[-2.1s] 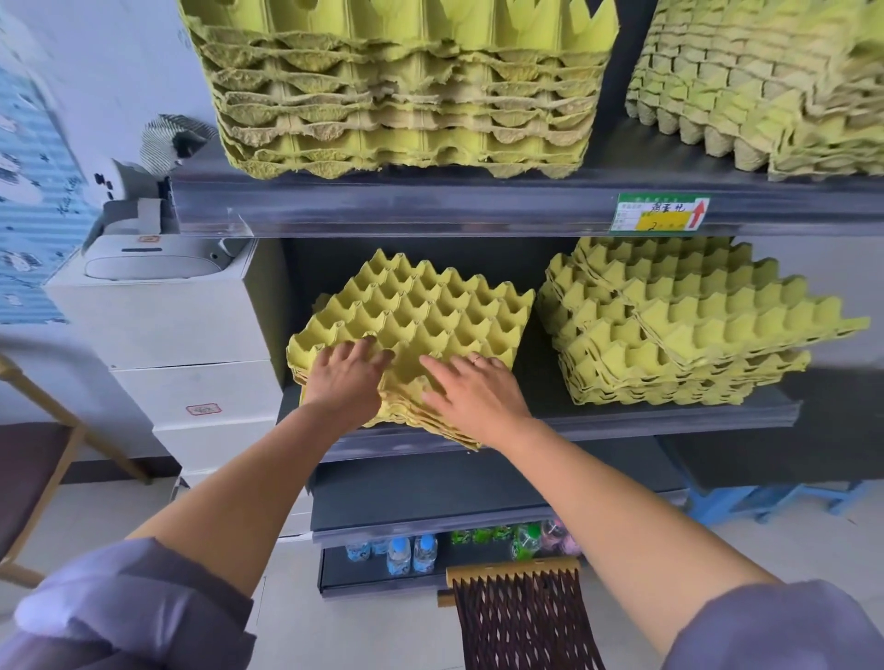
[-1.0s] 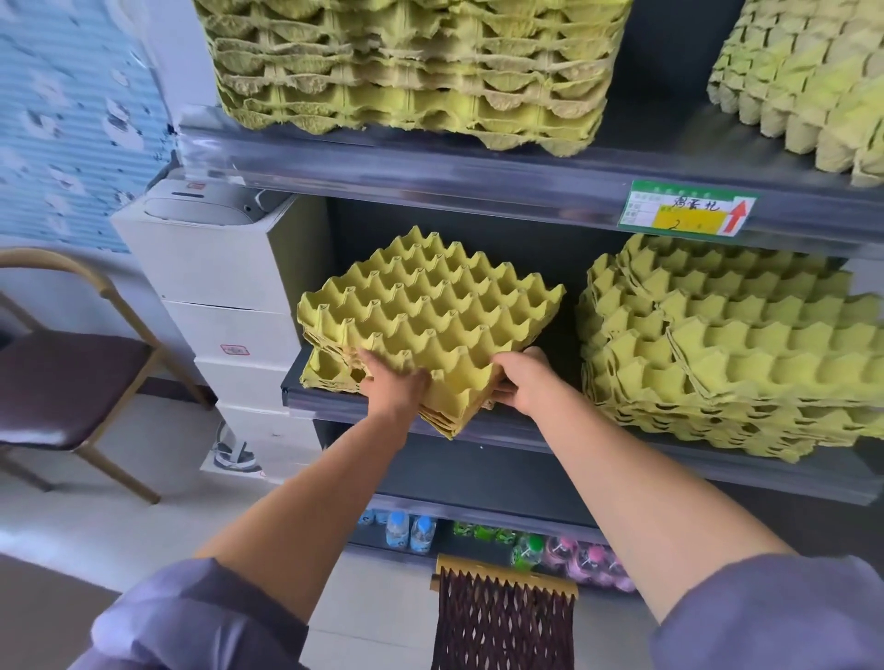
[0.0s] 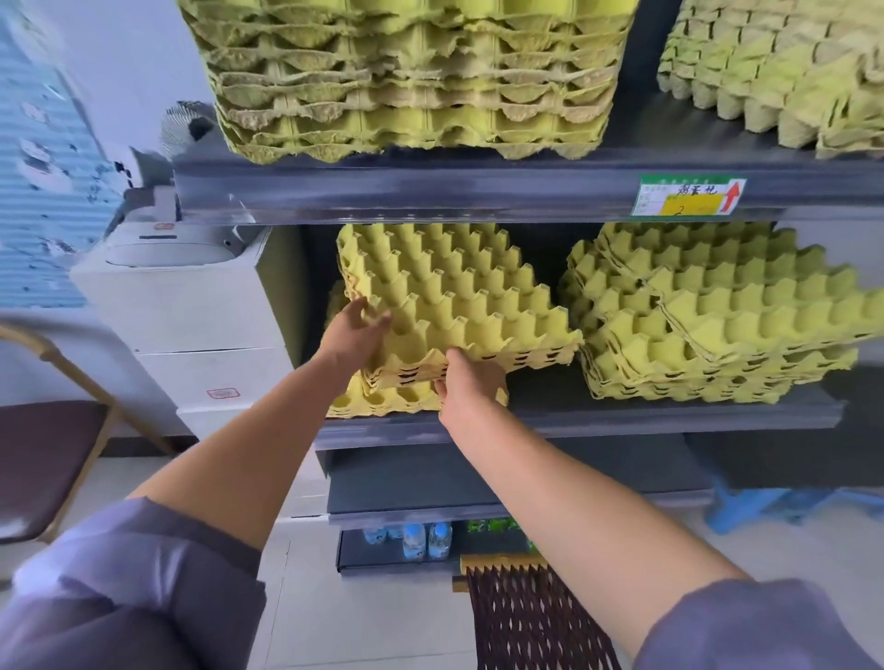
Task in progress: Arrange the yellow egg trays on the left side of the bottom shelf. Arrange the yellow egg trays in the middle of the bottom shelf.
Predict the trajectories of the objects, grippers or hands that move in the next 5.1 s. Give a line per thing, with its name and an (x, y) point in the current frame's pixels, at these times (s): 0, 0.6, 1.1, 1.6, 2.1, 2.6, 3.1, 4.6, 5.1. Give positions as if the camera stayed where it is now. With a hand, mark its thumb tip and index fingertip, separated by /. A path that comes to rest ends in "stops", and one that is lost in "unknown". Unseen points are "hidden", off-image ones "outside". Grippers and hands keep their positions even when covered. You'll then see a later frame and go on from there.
stack of yellow egg trays: (449, 300) (413, 311) (406, 312) (407, 317) stops
stack of yellow egg trays: (732, 290) (732, 290) (732, 290) (732, 290) (732, 290) (755, 286) (719, 283) (650, 303) (651, 296)
left hand: (390, 312)/(361, 294) (342, 360)/(338, 330) (391, 361)/(394, 338) (355, 399)/(400, 357) (423, 365)/(434, 331) (678, 313)/(675, 287) (790, 328)/(778, 286) (654, 355)/(616, 334) (650, 339)/(624, 323)
right hand: (446, 352)/(471, 367) (383, 357)/(399, 379) (451, 353)/(459, 352) (481, 385)/(462, 368) (495, 350)/(470, 334) (715, 311)/(698, 289) (862, 313)/(836, 289) (806, 327)/(812, 300) (820, 323)/(806, 293)

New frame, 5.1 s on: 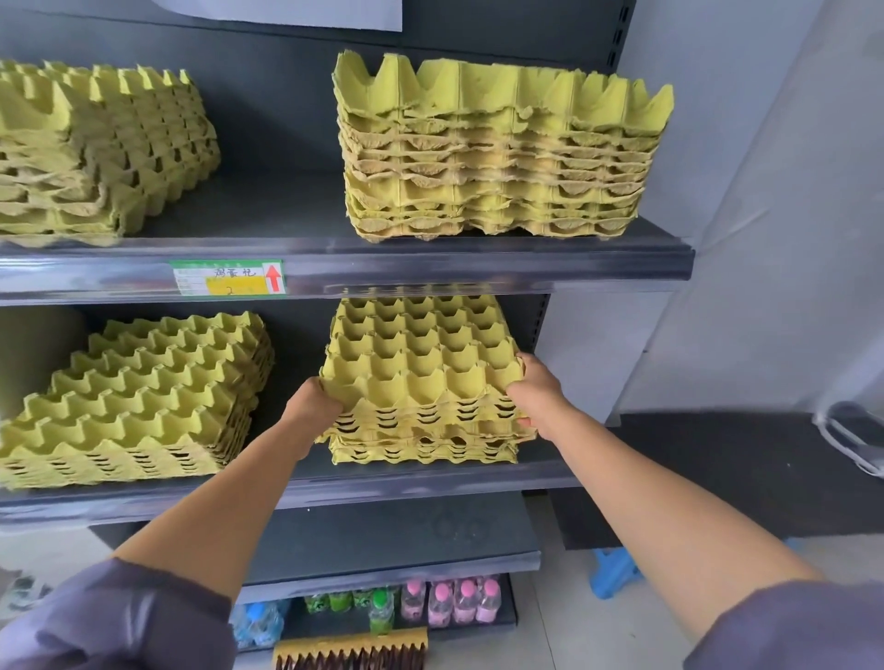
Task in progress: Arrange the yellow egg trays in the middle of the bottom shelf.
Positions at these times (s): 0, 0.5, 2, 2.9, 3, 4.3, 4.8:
stack of yellow egg trays: (421, 356) (434, 342) (456, 353) (455, 350) (452, 353) (444, 370) (444, 367)
left hand: (339, 405)/(331, 388) (349, 372)/(337, 342) (363, 352)/(341, 327) (408, 399)/(396, 378) (396, 401)/(390, 379) (356, 398)/(354, 380) (359, 401)/(349, 405)
right hand: (509, 384)/(510, 354) (527, 371)/(530, 328) (525, 382)/(518, 382) (438, 372)/(476, 405) (440, 384)/(460, 411) (515, 395)/(544, 402) (520, 404)/(528, 403)

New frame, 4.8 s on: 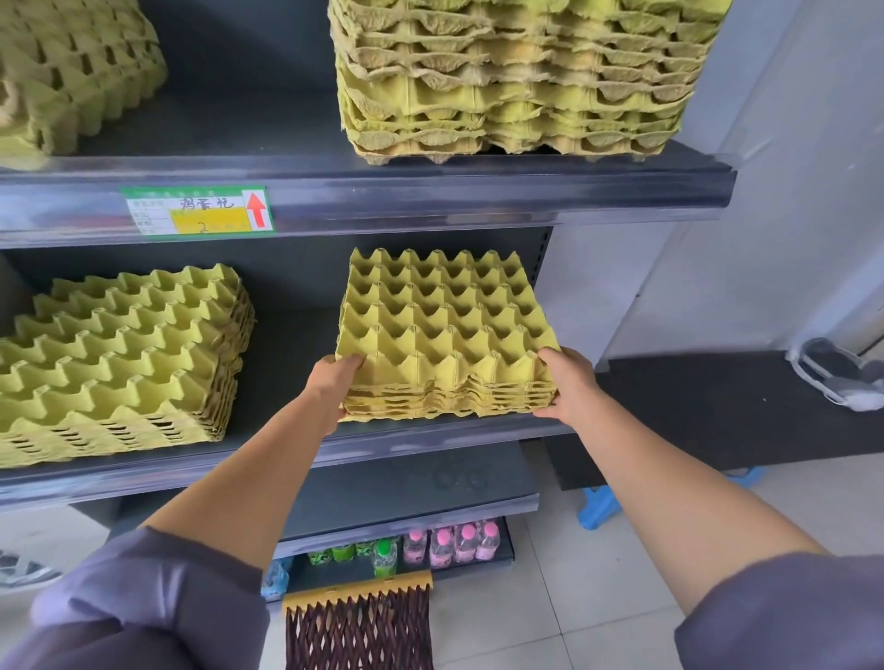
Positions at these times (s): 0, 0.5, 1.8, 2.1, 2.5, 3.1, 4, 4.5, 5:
stack of yellow egg trays: (442, 318) (434, 300) (415, 295) (404, 298) (417, 301) (412, 299) (434, 301) (435, 301) (427, 315)
small stack of yellow egg trays: (445, 387) (439, 364) (427, 355) (416, 363) (424, 367) (419, 367) (435, 372) (440, 382) (435, 384)
left hand: (359, 356)/(347, 361) (344, 340)/(335, 340) (318, 323)/(311, 329) (306, 342)/(307, 345) (325, 335)/(329, 343) (315, 330)/(316, 334) (355, 291)/(295, 310) (420, 338)/(351, 310) (384, 345)/(344, 322)
right hand: (530, 351)/(536, 350) (535, 336)/(531, 322) (513, 329)/(516, 319) (510, 334)/(514, 320) (523, 341)/(526, 329) (504, 338)/(504, 341) (523, 328)/(502, 336) (469, 345)/(478, 356) (419, 367)/(427, 395)

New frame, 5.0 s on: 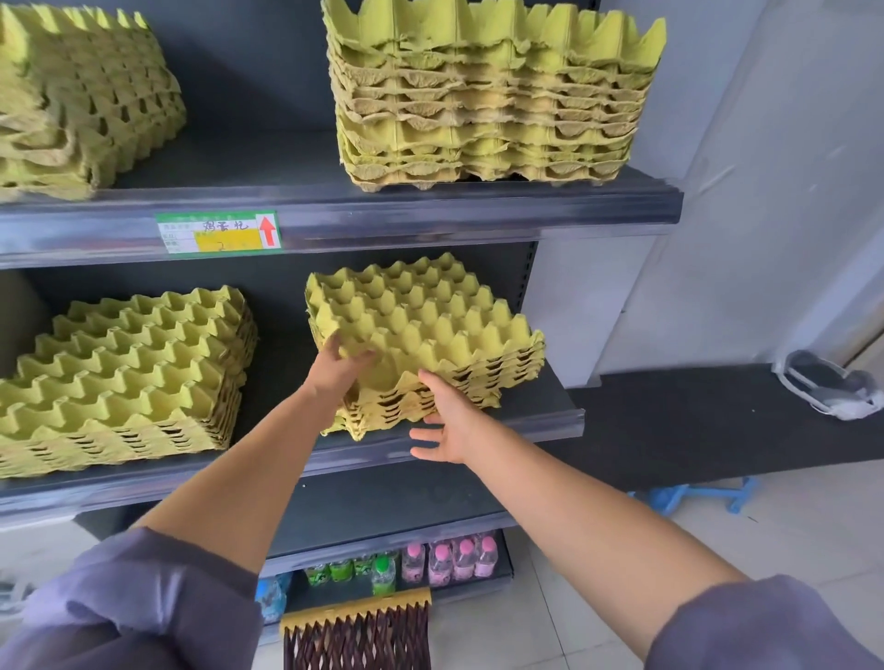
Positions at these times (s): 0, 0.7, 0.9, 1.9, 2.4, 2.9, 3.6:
stack of yellow egg trays: (418, 325) (417, 322) (420, 322) (401, 320) (410, 322) (422, 322) (418, 327)
small stack of yellow egg trays: (425, 383) (428, 379) (430, 379) (404, 380) (412, 381) (426, 384) (422, 389)
left hand: (379, 352)/(343, 334) (375, 372)/(340, 356) (372, 376)/(336, 348) (343, 367)/(323, 341) (350, 371)/(329, 343) (369, 371)/(342, 345) (364, 352)/(356, 330)
right hand: (412, 371)/(420, 399) (503, 333)/(548, 319) (501, 335)/(527, 336) (465, 336)/(503, 339) (466, 351)/(482, 334) (482, 349)/(496, 335) (468, 352)/(471, 326)

